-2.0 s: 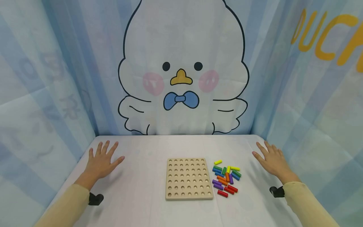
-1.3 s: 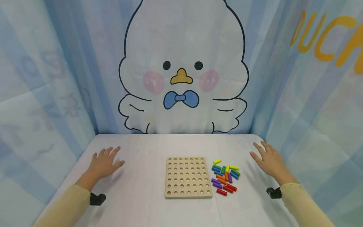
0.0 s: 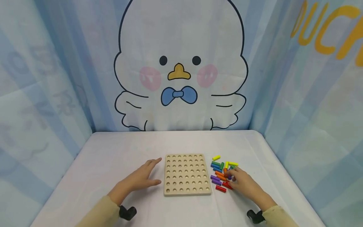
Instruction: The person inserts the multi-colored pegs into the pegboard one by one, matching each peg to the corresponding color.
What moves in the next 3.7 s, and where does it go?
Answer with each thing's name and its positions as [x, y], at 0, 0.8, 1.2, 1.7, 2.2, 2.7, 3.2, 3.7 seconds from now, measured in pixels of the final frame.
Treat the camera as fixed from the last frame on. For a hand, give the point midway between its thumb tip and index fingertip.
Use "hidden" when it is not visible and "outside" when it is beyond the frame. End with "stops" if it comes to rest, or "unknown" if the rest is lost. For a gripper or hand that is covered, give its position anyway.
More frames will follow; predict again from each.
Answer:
red peg: hidden [228, 181] [226, 180] [226, 169] [217, 157] [207, 154] [204, 152] [202, 154]
left hand: [163, 170] [167, 177] stops
right hand: [226, 179] [224, 183] [223, 181] [223, 170] [216, 157] [210, 152] [208, 151] [206, 152]

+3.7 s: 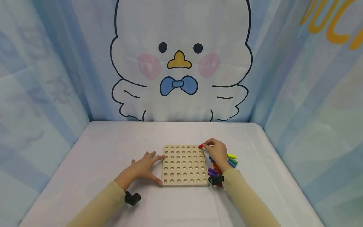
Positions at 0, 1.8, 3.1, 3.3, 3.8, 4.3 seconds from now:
right hand: [205, 144] [204, 146] [211, 171] [212, 176] [214, 181] [215, 181]

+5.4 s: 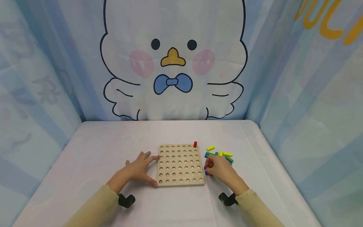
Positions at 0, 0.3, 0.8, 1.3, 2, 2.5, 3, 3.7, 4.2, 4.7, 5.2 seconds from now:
red peg: [209, 166] [206, 162] [198, 159] [196, 151] [191, 144] stops
right hand: [207, 168] [204, 162] [200, 157] [197, 150] [193, 143] [193, 143] [193, 143] [192, 144] [195, 145] [205, 153] [209, 164]

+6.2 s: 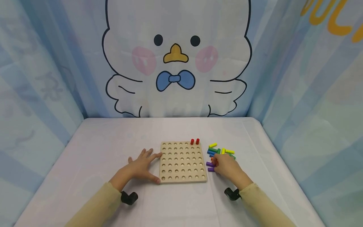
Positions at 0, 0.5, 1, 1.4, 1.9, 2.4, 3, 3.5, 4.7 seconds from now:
red peg: hidden hidden hidden hidden [226, 178] [218, 174] [205, 155] [199, 154] [189, 142]
right hand: [215, 167] [216, 168] [221, 169] [224, 173] [221, 174] [212, 170] [203, 156] [198, 151] [192, 139]

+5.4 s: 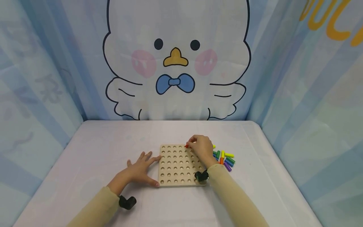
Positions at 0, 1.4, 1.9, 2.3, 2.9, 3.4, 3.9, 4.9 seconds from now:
green peg: [213, 152] [213, 152] [213, 152] [213, 152] [214, 148] [207, 144] [199, 149] [198, 150]
right hand: [189, 143] [194, 141] [209, 146] [213, 150] [213, 147] [207, 144] [202, 145] [201, 146]

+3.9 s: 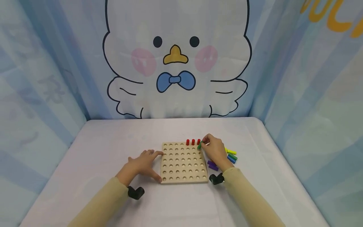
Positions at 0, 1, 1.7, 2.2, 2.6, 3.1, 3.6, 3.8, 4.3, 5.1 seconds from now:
green peg: [233, 157] [233, 157] [233, 157] [233, 157] [233, 156] [234, 156] [234, 155] [231, 154] [226, 150] [206, 144]
right hand: [203, 142] [202, 143] [202, 146] [210, 148] [221, 151] [231, 154] [231, 154] [230, 153] [225, 150] [209, 142]

